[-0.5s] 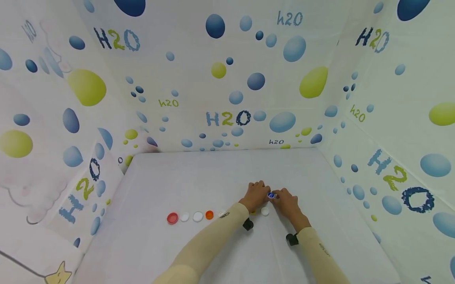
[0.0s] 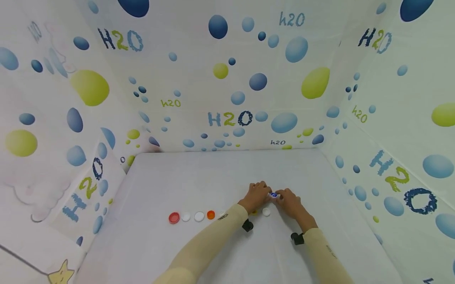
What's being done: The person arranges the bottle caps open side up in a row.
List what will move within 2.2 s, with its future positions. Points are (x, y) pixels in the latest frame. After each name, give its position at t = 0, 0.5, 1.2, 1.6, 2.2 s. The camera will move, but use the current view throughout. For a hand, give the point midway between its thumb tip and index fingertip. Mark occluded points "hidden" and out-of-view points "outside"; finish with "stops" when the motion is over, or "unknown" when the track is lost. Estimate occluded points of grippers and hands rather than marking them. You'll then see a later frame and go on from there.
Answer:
white bottle cap with a blue top: (274, 195) (274, 198) (276, 201) (277, 204) (280, 208)
left hand: (267, 196) (271, 199) (273, 202) (274, 206) (275, 209)
right hand: (270, 197) (273, 198) (274, 202) (276, 202) (276, 209)

